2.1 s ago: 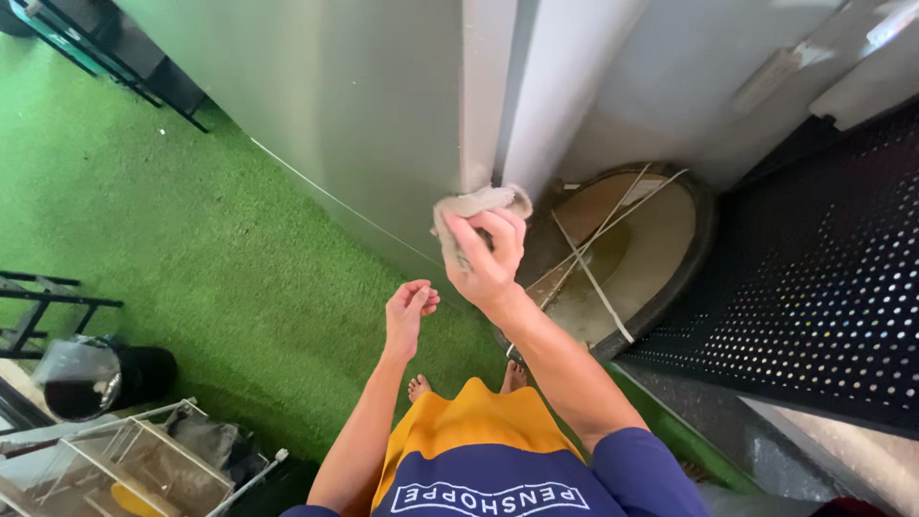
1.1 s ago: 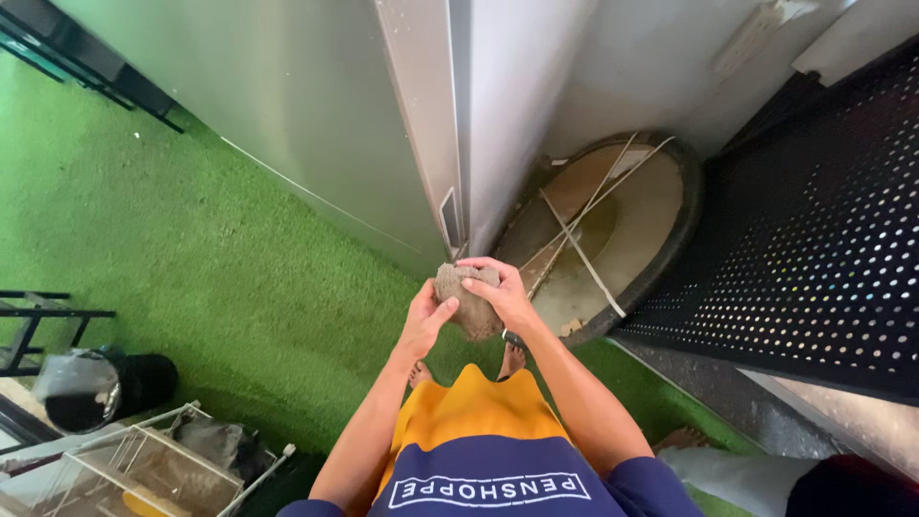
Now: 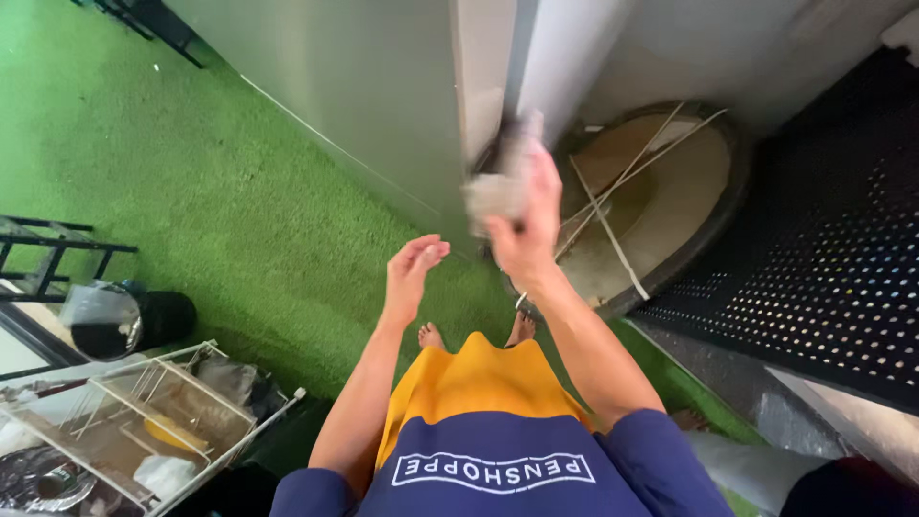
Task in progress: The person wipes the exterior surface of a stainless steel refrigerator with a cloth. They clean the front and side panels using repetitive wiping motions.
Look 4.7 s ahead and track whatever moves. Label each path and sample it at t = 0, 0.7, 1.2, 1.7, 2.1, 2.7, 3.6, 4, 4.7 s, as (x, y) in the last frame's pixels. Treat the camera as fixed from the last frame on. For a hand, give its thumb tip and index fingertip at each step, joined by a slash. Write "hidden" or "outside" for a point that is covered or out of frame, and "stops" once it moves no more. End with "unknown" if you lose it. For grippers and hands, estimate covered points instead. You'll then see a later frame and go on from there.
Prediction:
gray-brown cleaning cloth: (500, 192) (484, 242) (484, 223) (482, 219) (474, 180) (447, 125) (442, 182) (428, 75) (449, 170)
left hand: (432, 251)/(437, 240) (408, 255)/(413, 247) (409, 257)/(414, 249) (414, 254)/(420, 247) (411, 257)/(418, 250) (413, 251)/(420, 244) (421, 247)/(430, 240) stops
right hand: (490, 213)/(522, 171) (480, 242)/(499, 221) (488, 222)/(500, 209) (487, 230)/(492, 207) (472, 202)/(487, 175) (445, 147)/(455, 116) (438, 202)/(431, 193) (394, 109)/(386, 81) (443, 183)/(429, 172)

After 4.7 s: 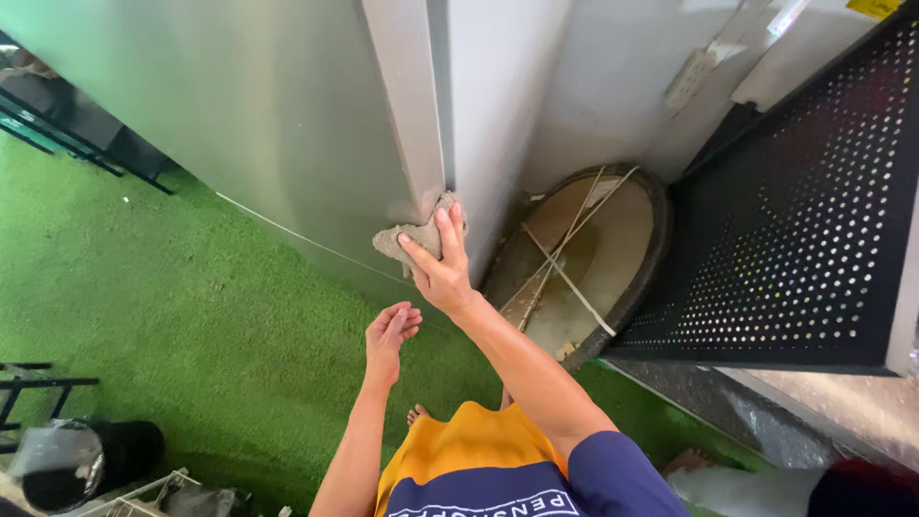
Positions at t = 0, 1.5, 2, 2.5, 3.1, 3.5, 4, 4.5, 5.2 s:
gray-brown cleaning cloth: (418, 234) (418, 242) (391, 224) (404, 197) (393, 191) (382, 188) (374, 202) (384, 217) (387, 212)
left hand: (400, 312)/(408, 304) (430, 316)/(406, 273) (449, 240)/(367, 222) (434, 208)/(444, 191) (439, 216)/(436, 199) (442, 202)/(430, 187) (429, 214)/(420, 200) (435, 225)/(422, 214) (436, 225)/(428, 212)
right hand: (415, 246)/(401, 238) (410, 260)/(404, 247) (475, 246)/(459, 208) (528, 227)/(524, 198) (518, 243)/(510, 222) (517, 249)/(510, 228) (513, 252)/(507, 234) (515, 268)/(504, 262) (505, 303)/(493, 284)

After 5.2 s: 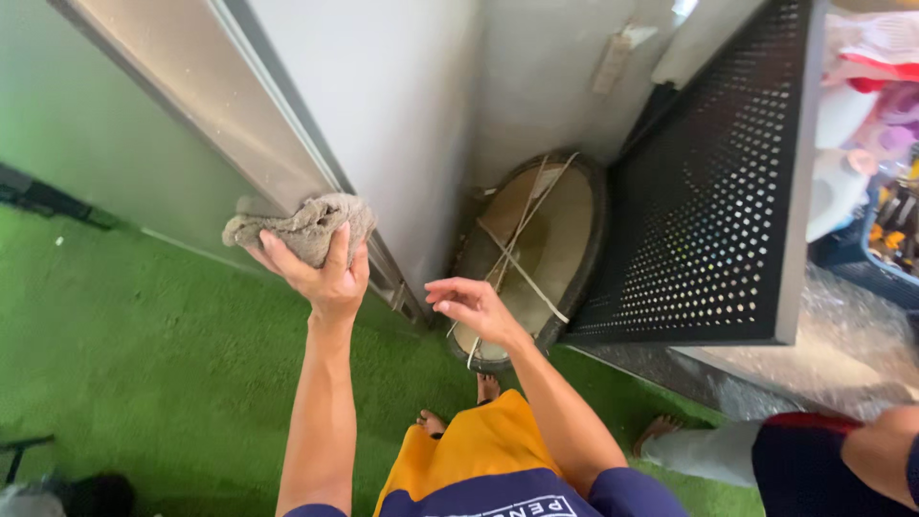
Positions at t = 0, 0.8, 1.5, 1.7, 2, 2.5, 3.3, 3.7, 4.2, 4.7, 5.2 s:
gray-brown cleaning cloth: (304, 230) (287, 247) (311, 239) (285, 229) (155, 131) (291, 237) (314, 233) (67, 115) (263, 212) (280, 268) (284, 260)
left hand: (359, 237)/(346, 225) (336, 255)/(325, 244) (363, 255)/(351, 227) (349, 237)/(333, 212) (255, 173)/(216, 114) (334, 275)/(335, 230) (351, 262)/(354, 204) (236, 179)/(172, 85) (332, 237)/(301, 196) (291, 344)/(274, 324) (269, 356)/(247, 343)
right hand: (441, 304)/(429, 287) (418, 353)/(407, 342) (406, 349)/(394, 340) (401, 352)/(389, 345) (402, 347)/(390, 339) (399, 341)/(387, 333) (401, 315)/(390, 307) (396, 318)/(384, 308) (354, 313)/(339, 257) (300, 322)/(299, 259) (301, 295)/(300, 253)

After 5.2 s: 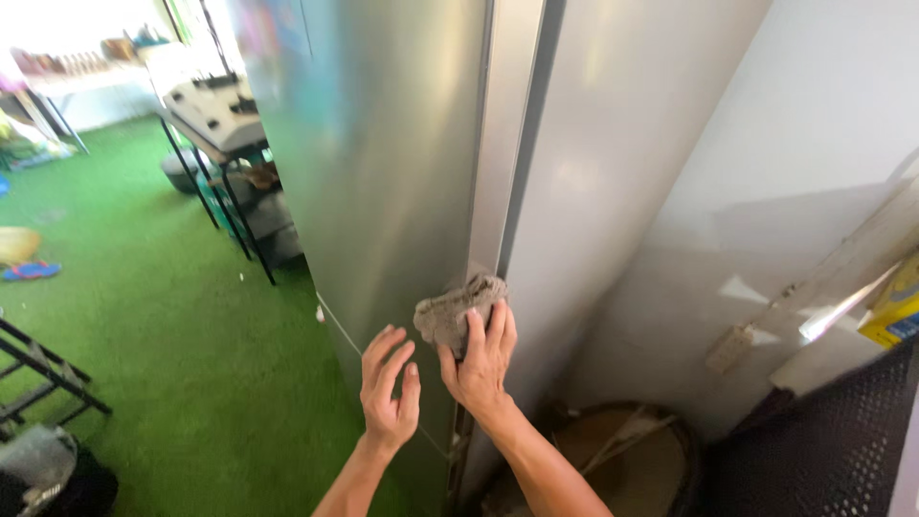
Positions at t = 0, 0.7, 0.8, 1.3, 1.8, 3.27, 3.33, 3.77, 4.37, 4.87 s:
gray-brown cleaning cloth: (458, 312) (483, 35) outside (511, 259) (515, 153) (613, 136) (581, 138) (523, 115) (674, 120) (540, 126)
left hand: (411, 364)/(409, 344) (393, 327)/(397, 305) (395, 315)/(400, 296) (390, 293)/(396, 278) (386, 260)/(392, 244) (409, 180)/(421, 166) (429, 183)/(440, 169) (511, 191)/(525, 146) (458, 190)/(467, 136) (476, 188)/(509, 137)
right hand: (446, 343)/(475, 312) (444, 76)/outside outside (502, 272)/(533, 229) (465, 183)/(515, 116) (597, 128)/(634, 119) (565, 138)/(607, 118) (471, 190)/(470, 119) (680, 93)/(693, 88) (519, 181)/(520, 143)

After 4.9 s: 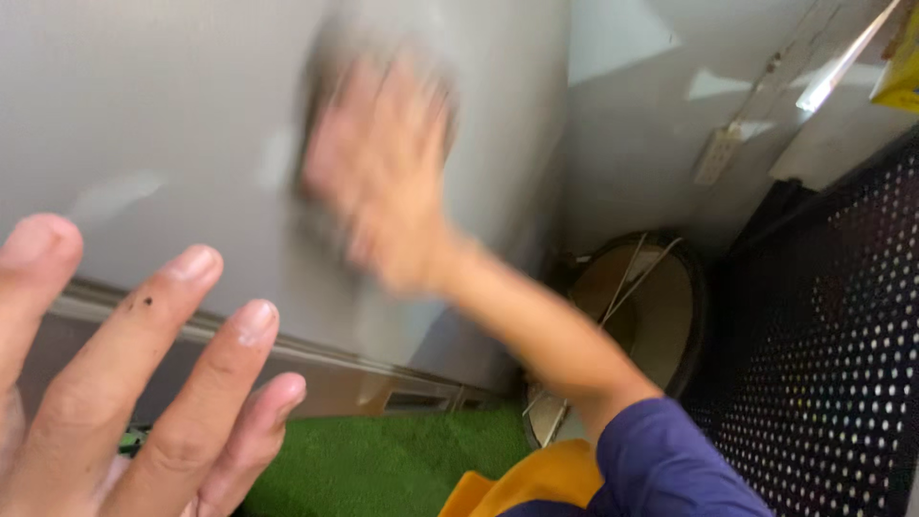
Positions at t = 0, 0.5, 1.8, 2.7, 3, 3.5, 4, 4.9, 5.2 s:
gray-brown cleaning cloth: (373, 129) (437, 199) (469, 205) (467, 368) (494, 348) (507, 310) (485, 292) (522, 266) (521, 263)
left hand: (261, 390)/(253, 319) (265, 409)/(260, 348) (315, 415)/(318, 376) (352, 369)/(351, 335) (370, 396)/(375, 363) (431, 413)/(444, 382) (452, 420)/(467, 386) (458, 416)/(469, 372) (457, 413)/(465, 369)
right hand: (380, 218)/(359, 164) (430, 268)/(434, 213) (460, 238)/(477, 181) (463, 367)/(489, 346) (504, 324)/(524, 307) (503, 304)/(520, 282) (470, 312)/(493, 270) (516, 273)/(538, 239) (520, 262)/(538, 233)

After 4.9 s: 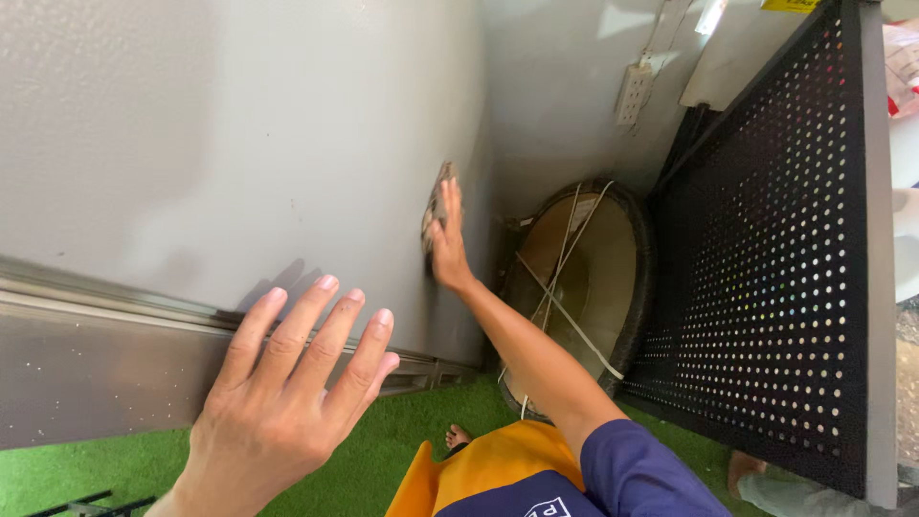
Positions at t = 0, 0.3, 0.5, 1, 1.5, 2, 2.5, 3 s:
gray-brown cleaning cloth: (437, 215) (437, 214) (437, 214) (435, 215) (425, 218) (441, 101) outside (445, 14)
left hand: (385, 360)/(378, 314) (383, 358)/(374, 312) (384, 359)/(374, 313) (388, 366)/(374, 317) (379, 370)/(362, 326) (377, 402)/(359, 361) (360, 428)/(338, 393) (322, 423)/(315, 402)
right hand: (432, 224)/(444, 185) (435, 213)/(445, 181) (435, 212)/(445, 181) (434, 214)/(442, 181) (421, 217)/(435, 179) (435, 110)/(448, 59) (364, 25)/outside outside

